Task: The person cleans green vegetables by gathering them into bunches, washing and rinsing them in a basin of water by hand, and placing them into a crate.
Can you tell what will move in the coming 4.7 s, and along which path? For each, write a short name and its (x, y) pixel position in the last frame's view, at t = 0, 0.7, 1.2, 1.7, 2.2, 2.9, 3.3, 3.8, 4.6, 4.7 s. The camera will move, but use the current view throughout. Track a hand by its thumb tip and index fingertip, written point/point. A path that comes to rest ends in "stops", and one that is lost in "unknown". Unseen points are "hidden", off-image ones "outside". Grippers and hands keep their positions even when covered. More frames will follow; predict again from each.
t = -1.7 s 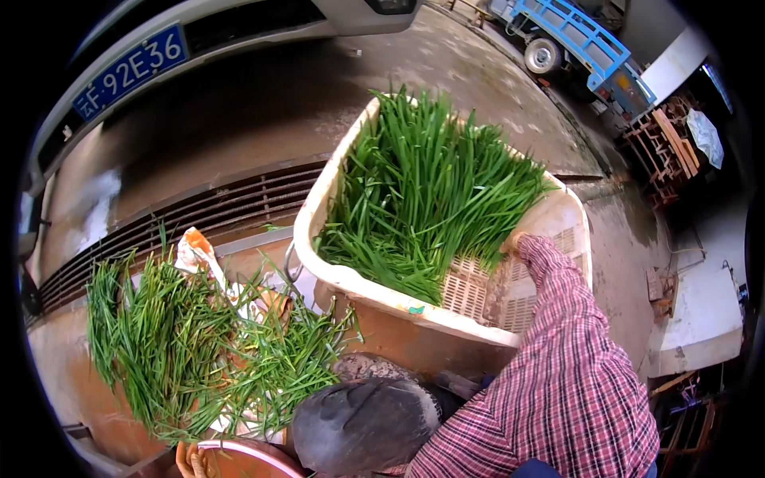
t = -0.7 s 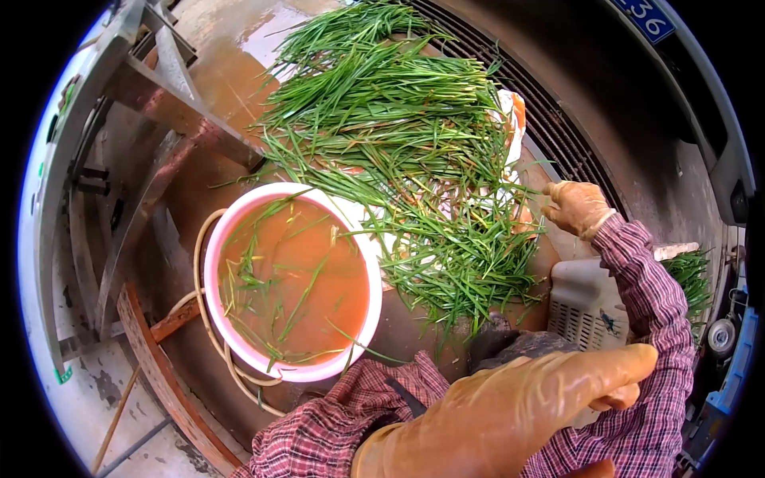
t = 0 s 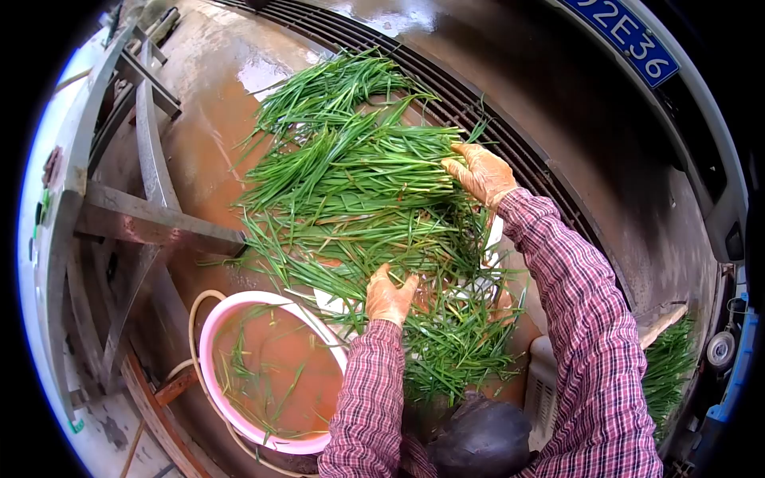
bunch of green chives: (371, 176) (371, 176) (372, 177) (374, 197) (367, 199) (368, 232) (366, 262) (368, 262) (344, 277) (308, 297)
left hand: (417, 283)/(381, 266) (416, 302)/(382, 272) (416, 306)/(382, 272) (367, 255)/(360, 260) (371, 223)/(386, 227) (363, 263)/(376, 262) (371, 307)/(381, 296) (367, 308)/(380, 301) (369, 365)/(365, 332) (348, 386)/(339, 352)
right hand: (446, 164)/(457, 146) (420, 131)/(436, 117) (409, 142)/(430, 142) (406, 189)/(428, 165) (393, 224)/(415, 187) (396, 264)/(416, 238) (396, 310)/(414, 276) (392, 311)/(404, 290) (399, 375)/(390, 320) (377, 399)/(358, 335)

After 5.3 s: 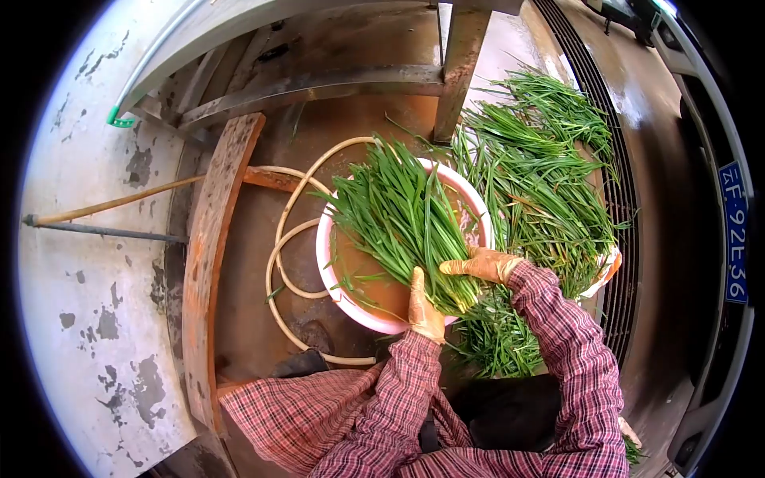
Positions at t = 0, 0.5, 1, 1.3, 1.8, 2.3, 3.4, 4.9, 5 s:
bunch of green chives: (409, 227) (393, 222) (428, 281) (423, 251) (412, 249) (416, 259) (386, 207) (405, 222) (404, 216)
left hand: (417, 268)/(438, 264) (407, 251)/(417, 258) (418, 258)/(426, 266) (421, 259)/(425, 263) (420, 265)/(417, 264) (372, 231)/(375, 241) (418, 238)/(407, 216) (412, 213)/(396, 193) (416, 215)/(398, 195)
right hand: (442, 270)/(455, 246) (413, 261)/(444, 248) (421, 262)/(445, 258) (425, 257)/(446, 251) (420, 260)/(449, 244) (400, 236)/(421, 221) (405, 247)/(401, 220) (474, 216)/(479, 202) (478, 223)/(482, 212)

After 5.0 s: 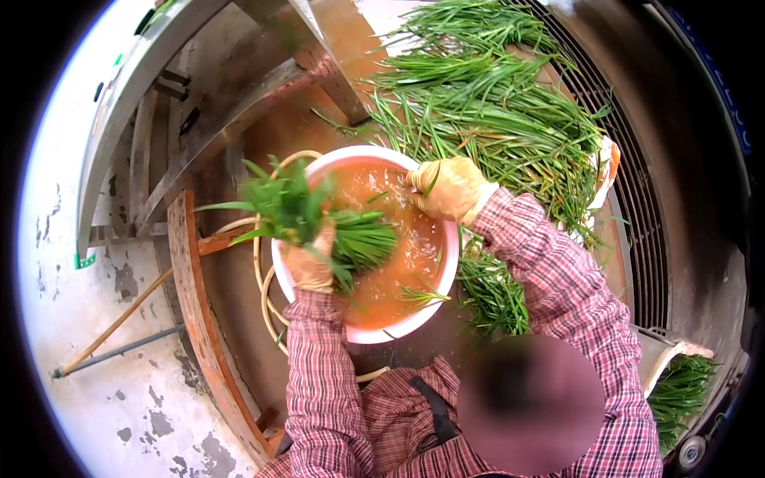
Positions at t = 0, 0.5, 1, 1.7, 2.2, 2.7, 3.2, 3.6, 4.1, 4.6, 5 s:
bunch of green chives: (320, 227) (303, 229) (303, 233) (290, 237) (274, 235) (301, 248) (312, 278) (314, 285) (310, 298) stops
left hand: (329, 220)/(307, 207) (315, 220)/(291, 208) (327, 221)/(292, 198) (308, 218)/(285, 201) (205, 239)/(217, 228) (258, 283)/(269, 265) (270, 318)/(278, 298) (271, 321)/(278, 299) (275, 313)/(287, 293) (275, 311)/(287, 292) (275, 310)/(287, 286)
right hand: (407, 192)/(410, 176) (433, 179)/(434, 155) (440, 180)/(440, 154) (433, 180)/(435, 156) (424, 199)/(427, 187) (331, 222)/(356, 191) (358, 184)/(367, 179) (371, 198)/(374, 189) (333, 295)/(329, 284) (336, 267)/(340, 255) (330, 294)/(323, 276)

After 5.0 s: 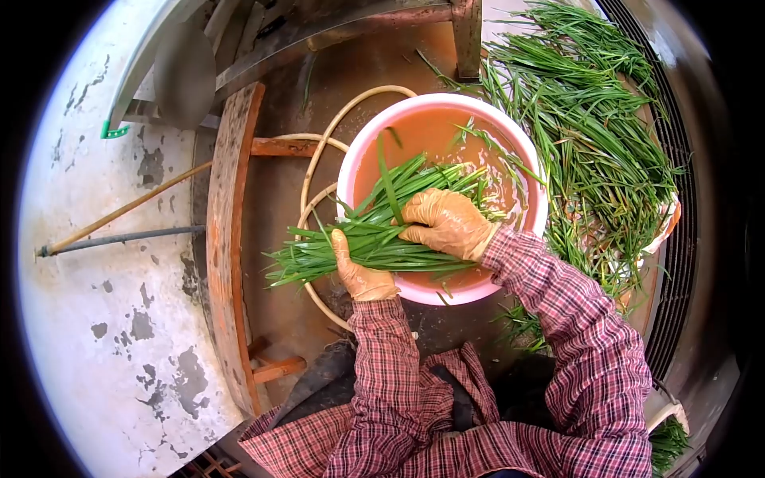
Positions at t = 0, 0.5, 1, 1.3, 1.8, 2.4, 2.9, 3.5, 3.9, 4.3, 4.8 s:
bunch of green chives: (382, 231) (382, 222) (400, 215) (397, 213) (393, 210) (527, 179) (595, 223) (612, 256) (610, 257) (631, 258) (630, 224)
left hand: (333, 233)/(353, 212) (353, 218)/(348, 204) (331, 215)/(340, 200) (328, 213)/(339, 198) (371, 214)/(356, 181) (503, 227)/(465, 156) (526, 237)/(511, 210) (571, 180)/(546, 127) (494, 184)/(484, 179) (449, 202)/(431, 182) (516, 193)/(524, 198)
right hand: (408, 234)/(403, 214) (412, 227)/(413, 212) (513, 181)/(501, 191) (590, 212)/(579, 223) (495, 241)/(491, 148) (538, 163)/(535, 138) (668, 225)/(660, 204) (666, 271)/(658, 251) (684, 276)/(679, 254) (739, 273)/(739, 248) (727, 206)/(720, 190)

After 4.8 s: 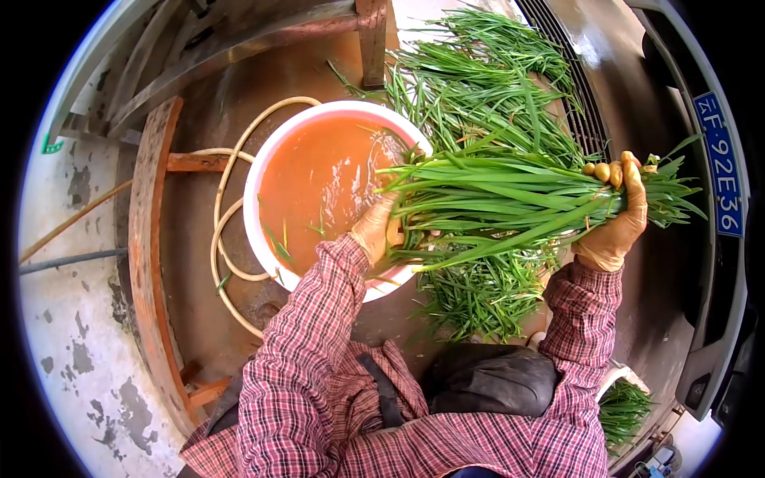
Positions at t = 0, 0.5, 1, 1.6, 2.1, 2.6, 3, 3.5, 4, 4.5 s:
bunch of green chives: (526, 201) (534, 182) (549, 198) (580, 226) (583, 268) (590, 251) (583, 201) (571, 194) (569, 192) (575, 194)
handful of loose chive leaves: hidden (409, 205) (380, 201) (409, 168) (448, 179) (404, 186) (344, 198) (408, 187) (454, 189) (447, 197)
left hand: (407, 186)/(422, 193) (449, 223)/(435, 196) (376, 200)/(375, 199) (426, 167)/(433, 179) (494, 202)/(485, 168) (404, 180)/(400, 179) (342, 184)/(342, 182) (434, 198)/(432, 195) (498, 209)/(475, 183) (477, 197)/(467, 194)
right hand: (635, 169)/(626, 155) (623, 157)/(615, 153) (640, 175)/(632, 169) (669, 219)/(662, 201) (638, 290)/(628, 271) (674, 264)/(665, 245) (670, 189)/(663, 179) (659, 181)/(651, 177) (657, 178)/(649, 175) (663, 180)/(655, 181)

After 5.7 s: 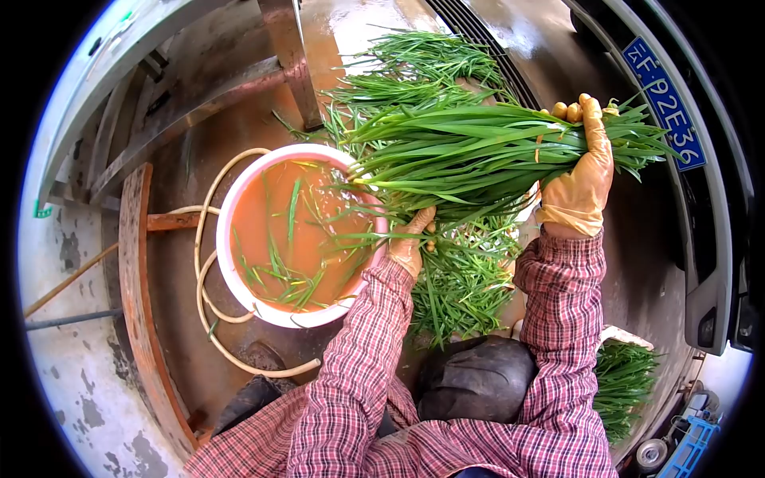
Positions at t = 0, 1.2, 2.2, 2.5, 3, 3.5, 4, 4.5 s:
bunch of green chives: (496, 153) (512, 158) (608, 144) (690, 301) (636, 455) (590, 449) (602, 435) (602, 435)
handful of loose chive leaves: (400, 237) (414, 238) (403, 271) (409, 286) (408, 315) (407, 298) (406, 293) (411, 287)
left hand: (430, 206)/(424, 207) (445, 223)/(449, 225) (417, 279)/(416, 282) (423, 296)/(423, 298) (421, 311)/(422, 315) (421, 297)/(420, 301) (421, 294)/(420, 296) (425, 287)/(425, 290)
right hand: (593, 104)/(586, 109) (604, 110)/(594, 111) (730, 192)/(717, 190) unknown

